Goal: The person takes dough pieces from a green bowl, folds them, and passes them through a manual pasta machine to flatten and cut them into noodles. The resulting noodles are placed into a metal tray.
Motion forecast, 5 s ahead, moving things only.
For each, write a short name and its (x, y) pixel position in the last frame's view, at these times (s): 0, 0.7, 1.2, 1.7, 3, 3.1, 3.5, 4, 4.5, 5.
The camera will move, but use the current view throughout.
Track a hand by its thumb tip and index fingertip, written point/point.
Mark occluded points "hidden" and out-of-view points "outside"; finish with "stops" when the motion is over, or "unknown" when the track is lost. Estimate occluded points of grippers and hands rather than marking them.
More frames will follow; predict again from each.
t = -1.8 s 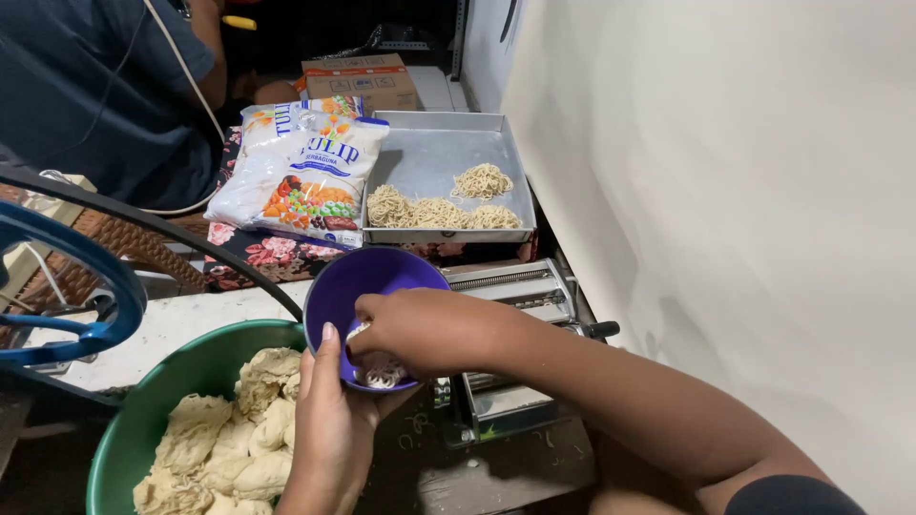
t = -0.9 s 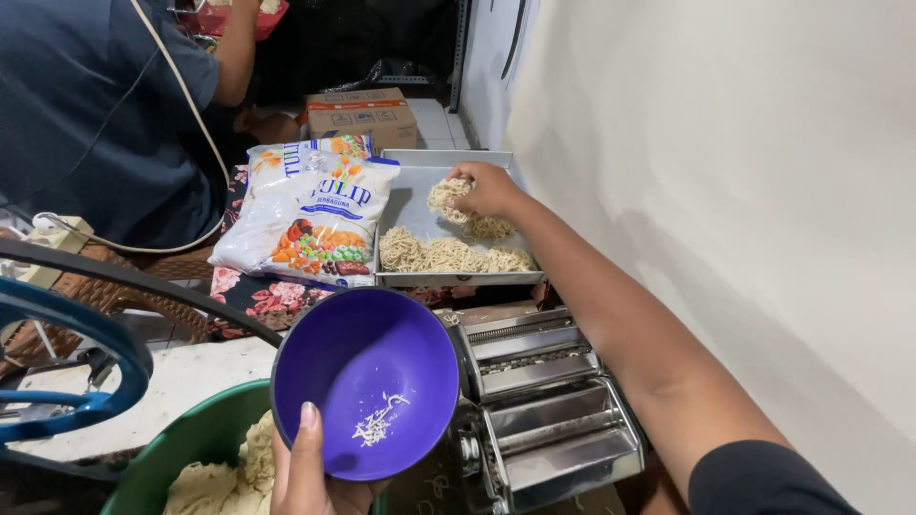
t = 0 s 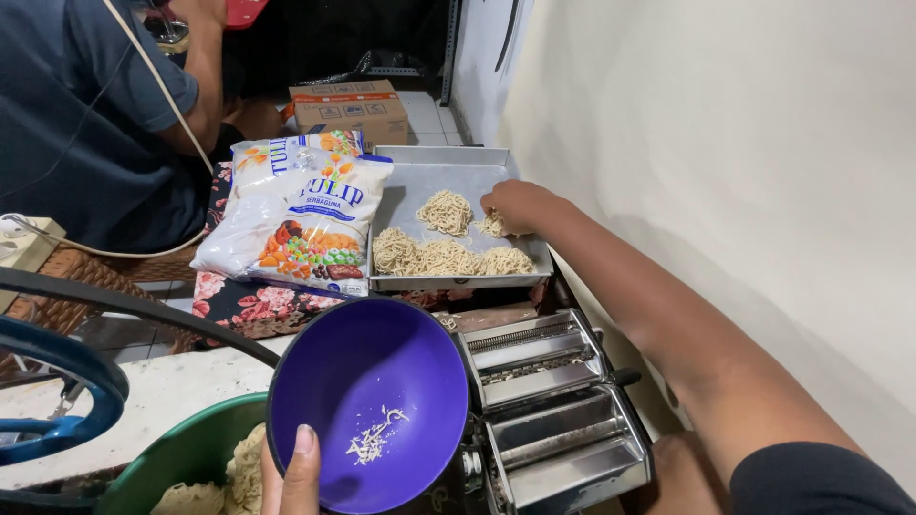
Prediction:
purple plastic bowl: (368, 405) (380, 399) (374, 330) (400, 340) (485, 316) stops
bundle of raw noodles: (445, 213) (455, 225) (465, 224) stops
bundle of raw noodles: (497, 223) (516, 226) stops
piece of pale dough: hidden hidden hidden hidden hidden (302, 451) (317, 462) (330, 428) (525, 475) (540, 463)
left hand: (310, 436)/(289, 415) (315, 420)/(305, 395) (351, 350)/(291, 328) (360, 322)/(349, 327) (315, 381)/(322, 363) (291, 449)/(278, 423) (324, 512)/(316, 452) (351, 448)/(346, 382) (497, 483)/(522, 460) (535, 468)/(550, 463)
right hand: (510, 228)/(492, 218) (489, 235)/(453, 215) (488, 242)/(481, 212) (609, 265)/(607, 259) (571, 292)/(562, 287) (568, 296)/(560, 289) (568, 307)/(559, 302) (561, 332)/(549, 312) (546, 511)/(477, 432) (553, 402)/(510, 436)

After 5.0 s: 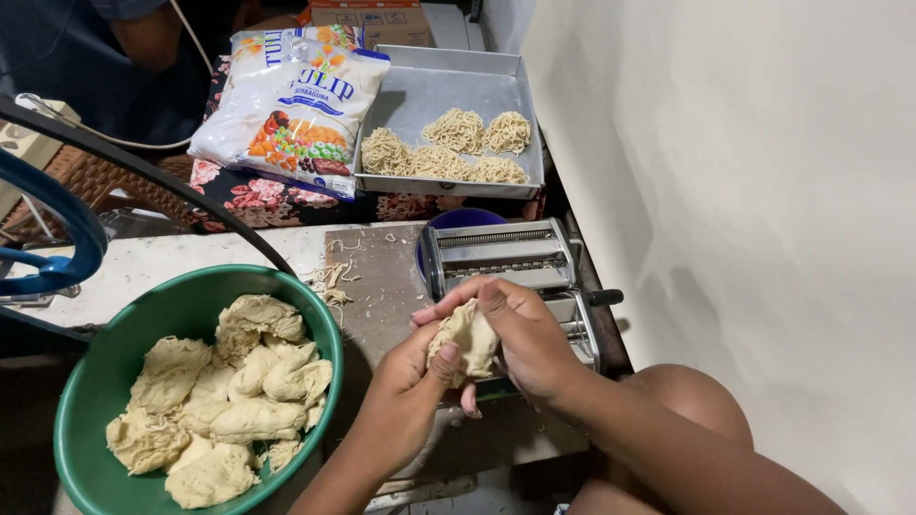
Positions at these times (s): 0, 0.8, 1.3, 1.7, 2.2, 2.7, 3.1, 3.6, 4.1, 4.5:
piece of pale dough: (465, 340) (419, 372) (440, 339) (435, 358) (451, 328) (455, 337) (452, 331) (509, 369) (551, 339) (570, 381)
left hand: (460, 344)/(484, 348) (448, 386)/(460, 365) (444, 331)/(460, 317) (390, 324)/(456, 337) (466, 368)/(466, 313) (441, 347)/(461, 311) (426, 346)/(453, 309) (464, 288)/(494, 353) (520, 290)/(551, 311) (518, 307)/(556, 268)
right hand: (480, 283)/(442, 315) (500, 385)/(463, 365) (438, 372)/(413, 319) (455, 359)/(422, 337) (471, 314)/(457, 291) (432, 381)/(447, 310) (445, 363)/(428, 308) (544, 285)/(450, 256) (578, 251)/(525, 199) (594, 259)/(543, 200)

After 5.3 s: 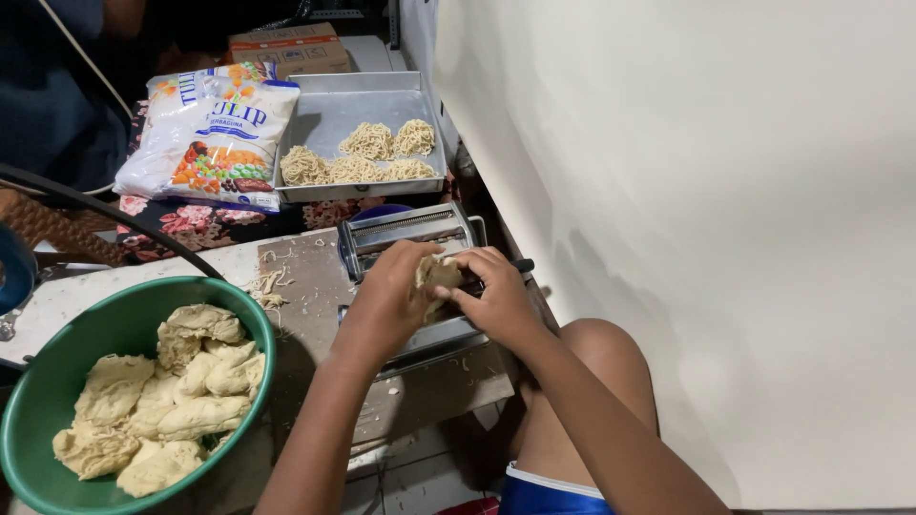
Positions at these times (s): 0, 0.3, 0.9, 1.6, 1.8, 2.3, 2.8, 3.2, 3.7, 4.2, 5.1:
piece of pale dough: (437, 278) (435, 284) (427, 283) (438, 297) (434, 295) (437, 288) (414, 269) (371, 276) (110, 356) (109, 342) (123, 396)
piece of pale dough: (113, 389) (113, 389) (113, 389) (113, 389) (113, 389) (113, 389) (113, 389) (113, 389) (113, 389) (117, 379) (340, 256)
left hand: (439, 290)/(442, 248) (427, 312)/(432, 253) (424, 309)/(414, 273) (416, 310)/(410, 293) (414, 314)/(415, 289) (416, 309)/(417, 282) (404, 273)/(410, 277) (370, 278)/(370, 258) (78, 368)/(67, 355) (54, 361)/(51, 350) (225, 299)/(200, 277)
right hand: (435, 291)/(448, 272) (443, 297)/(454, 283) (413, 283)/(414, 255) (436, 272)/(436, 269) (446, 287)/(444, 260) (448, 258)/(444, 261) (403, 223)/(388, 230) (340, 242)/(325, 252) (176, 342)/(167, 332) (126, 389)/(154, 364) (344, 276)/(332, 236)

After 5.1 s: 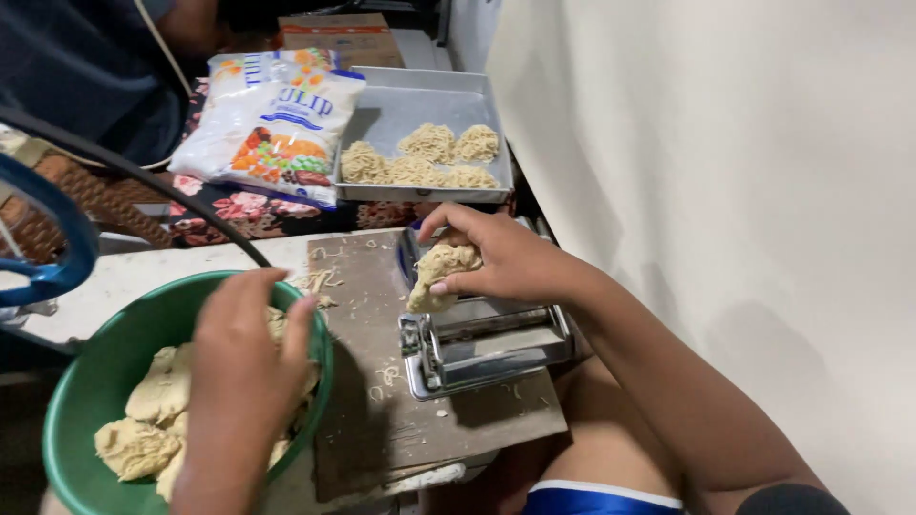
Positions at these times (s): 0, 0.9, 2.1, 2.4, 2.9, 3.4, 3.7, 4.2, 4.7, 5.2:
piece of pale dough: (442, 273) (522, 302) (515, 293) hidden hidden hidden hidden hidden hidden hidden
pasta machine crank handle with black grip: (587, 290) (587, 290) (587, 290) (587, 290) (548, 243) (578, 284) (578, 330) (596, 369) (627, 365) (618, 351)
left hand: (310, 301)/(285, 274) (500, 331)/(499, 294) (522, 305)/(486, 287) (546, 257)/(514, 268) (540, 258)/(500, 217) (568, 285)/(535, 238) (564, 283)/(529, 244) stops
right hand: (434, 292)/(425, 246) (519, 321)/(511, 284) (523, 285)/(508, 271) (533, 287)/(523, 268) (563, 234)/(548, 228) (600, 270)/(583, 286) (591, 308)/(572, 328) (583, 298)/(571, 325) (585, 309)/(588, 344) (587, 320)/(575, 343)

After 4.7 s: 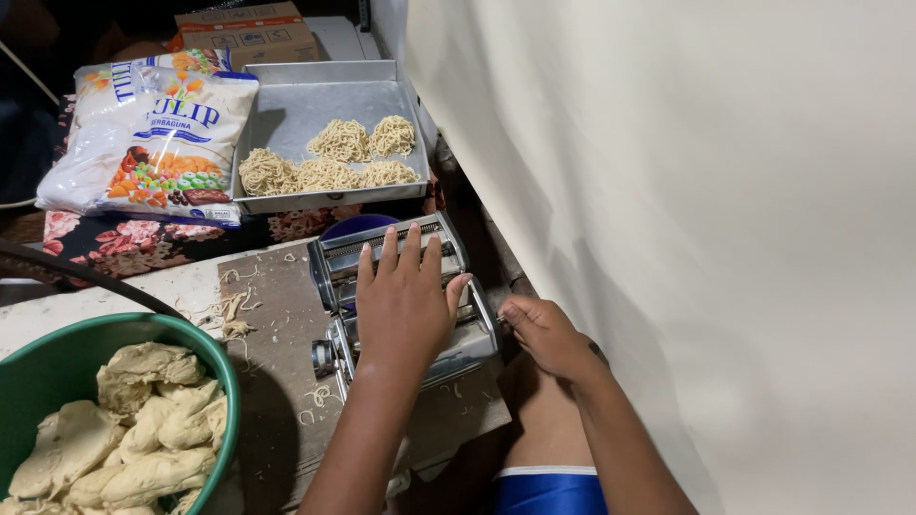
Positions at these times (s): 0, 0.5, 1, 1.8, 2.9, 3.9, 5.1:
pasta machine crank handle with black grip: (558, 345) (546, 332) (513, 327) (572, 343) (514, 320) stops
left hand: (468, 273)/(433, 242) (468, 272)/(433, 242) (462, 274)/(431, 244) (450, 274)/(428, 242) (457, 262)/(432, 235) (316, 330)/(320, 329) (314, 325)/(338, 347)
right hand: (504, 297)/(511, 332) (504, 309)/(499, 334) (494, 320)/(494, 331) (594, 315)/(608, 352) (501, 296)/(498, 302) (501, 349)/(514, 349) (504, 346)/(511, 352)

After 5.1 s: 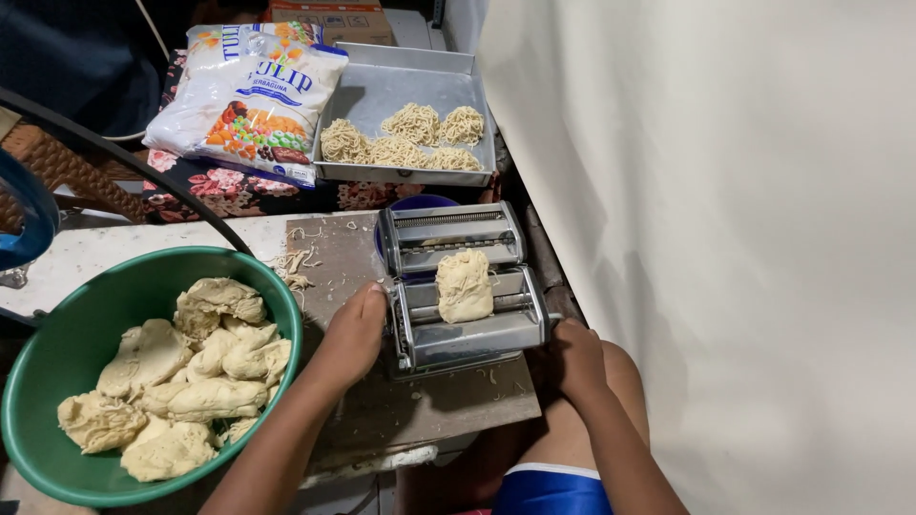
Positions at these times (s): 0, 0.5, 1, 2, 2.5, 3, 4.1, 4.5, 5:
piece of pale dough: (464, 286) (464, 286) hidden hidden hidden hidden (481, 303) (473, 306) (473, 306)
pasta machine crank handle with black grip: (555, 322) (554, 334) (574, 365) (556, 268) (570, 363) (603, 265) (607, 362) (616, 287) (549, 307)
left hand: (373, 290)/(388, 316) (371, 282)/(371, 290) (521, 258)/(500, 224) (512, 258)/(496, 222) (514, 259)/(493, 224) (517, 266)/(501, 231) (492, 236)/(483, 212) (478, 215)/(454, 210) (486, 225)/(453, 217)
right hand: (539, 346)/(546, 353) (553, 364)/(554, 369) (574, 373)/(581, 387) (547, 218)/(553, 231) (564, 372)/(582, 401) (622, 198)/(636, 237) (642, 348)/(649, 380) (677, 221)/(656, 268) (542, 266)/(547, 275)

